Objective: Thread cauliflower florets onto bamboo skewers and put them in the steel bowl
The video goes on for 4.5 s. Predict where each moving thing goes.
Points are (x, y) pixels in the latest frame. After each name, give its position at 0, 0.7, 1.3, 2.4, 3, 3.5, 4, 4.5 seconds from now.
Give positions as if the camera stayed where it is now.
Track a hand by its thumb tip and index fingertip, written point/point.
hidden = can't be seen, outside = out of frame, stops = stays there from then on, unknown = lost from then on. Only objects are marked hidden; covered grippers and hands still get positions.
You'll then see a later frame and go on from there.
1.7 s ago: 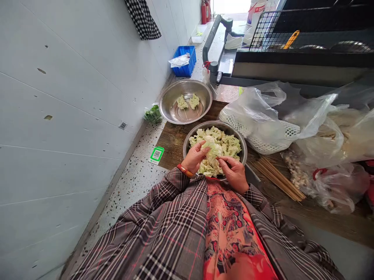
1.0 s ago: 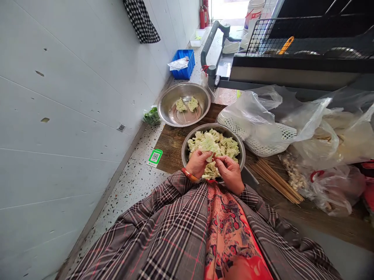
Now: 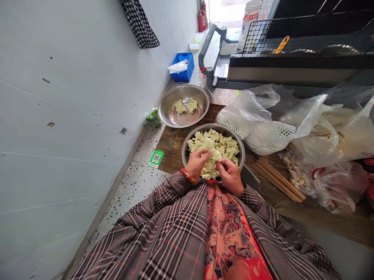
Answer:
bamboo skewer with pale green vegetable pieces: (214, 156) (216, 157) (227, 152) (218, 154) (213, 160) stops
left hand: (213, 154)/(211, 155) (212, 147)/(210, 154) (196, 145)/(198, 147) (196, 161)/(196, 158) (194, 146)/(195, 147) (200, 151)/(202, 146) (200, 148)/(198, 148) (200, 149)/(200, 145)
right hand: (217, 163)/(217, 169) (219, 164)/(219, 169) (231, 159)/(230, 161) (223, 163)/(223, 166) (219, 168)/(220, 172) stops

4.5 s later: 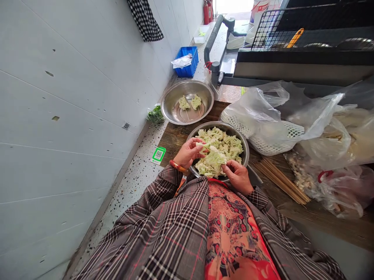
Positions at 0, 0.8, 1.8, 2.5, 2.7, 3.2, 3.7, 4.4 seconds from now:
left hand: (204, 147)/(203, 143) (203, 145)/(200, 143) (202, 146)/(199, 140) (205, 146)/(201, 146) (206, 146)/(202, 146) (205, 147)/(202, 147) (202, 140)/(205, 142) (207, 146)/(203, 149)
right hand: (222, 166)/(224, 171) (223, 166)/(224, 170) (223, 166)/(224, 170) (224, 165)/(225, 171) (224, 165)/(224, 170) (222, 165)/(222, 170) (219, 163)/(220, 168) (219, 166)/(215, 166)

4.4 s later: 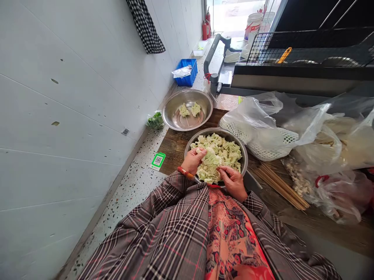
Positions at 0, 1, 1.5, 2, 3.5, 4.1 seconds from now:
bamboo skewer with pale green vegetable pieces: (212, 161) (230, 153) (237, 152) (235, 152) (223, 158) (223, 158)
left hand: (208, 151)/(204, 154) (199, 150)/(199, 152) (199, 149)/(199, 152) (220, 158)/(222, 156) (213, 143)/(212, 144) (214, 144)/(212, 145)
right hand: (220, 171)/(216, 171) (235, 165)/(230, 165) (243, 165)/(239, 165) (242, 164)/(238, 165) (232, 169)/(228, 171) (232, 170)/(228, 171)

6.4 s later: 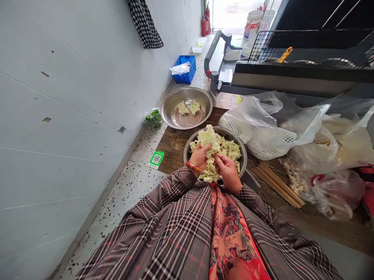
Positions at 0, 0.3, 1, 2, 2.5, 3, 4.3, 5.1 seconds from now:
bamboo skewer with pale green vegetable pieces: (212, 147) (214, 148) (215, 148) (220, 148) (221, 149) (220, 149) (221, 150) (211, 147)
white and green vegetable piece: (207, 136) (208, 138) (210, 137) (214, 137) (216, 138) hidden (219, 138) (206, 136)
left hand: (214, 145)/(213, 141) (216, 148)/(215, 144) (214, 141)/(214, 140) (221, 141)/(219, 137) (223, 143)/(220, 138) unknown

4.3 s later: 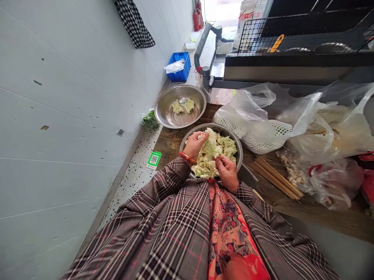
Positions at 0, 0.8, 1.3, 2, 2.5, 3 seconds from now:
bamboo skewer with pale green vegetable pieces: (212, 148) (204, 145) (194, 146) (181, 103) (185, 107) (185, 106)
white and green vegetable piece: (210, 136) (197, 135) (183, 137) hidden hidden hidden
left hand: (210, 134)/(208, 138) (197, 137)/(196, 136) (178, 137)/(181, 138) (165, 143)/(171, 143) stops
right hand: (216, 158)/(214, 163) (211, 162)/(209, 159) (199, 155)/(199, 156) (176, 106)/(180, 110) (183, 116)/(184, 113) (184, 110)/(185, 110)

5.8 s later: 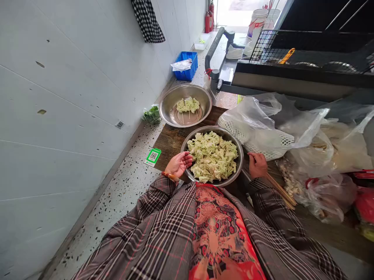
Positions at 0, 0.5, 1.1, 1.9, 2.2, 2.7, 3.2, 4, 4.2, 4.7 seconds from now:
thin bamboo skewer: (248, 154) (211, 160) (215, 160) (233, 160) (232, 158) (227, 158) (220, 156) (215, 160) (221, 159) (218, 156)
whitish vegetable piece: hidden hidden hidden hidden hidden (213, 150) (215, 155) (210, 158) (205, 150) (210, 156)
left hand: (186, 153)/(189, 153) (212, 159)/(211, 161) (209, 155)/(206, 159) (224, 169)/(228, 164) (220, 163)/(220, 165) (211, 150)/(209, 146) (214, 158)/(213, 152) (208, 157)/(206, 156) (204, 154)/(201, 152) (218, 164)/(215, 160)
right hand: (251, 155)/(248, 155) (211, 162)/(213, 160) (219, 163)/(216, 163) (233, 160)/(230, 159) (235, 160)/(231, 159) (230, 159)/(225, 157) (219, 158)/(218, 153) (218, 165)/(213, 158) (221, 164)/(219, 156) (216, 155)/(215, 150)

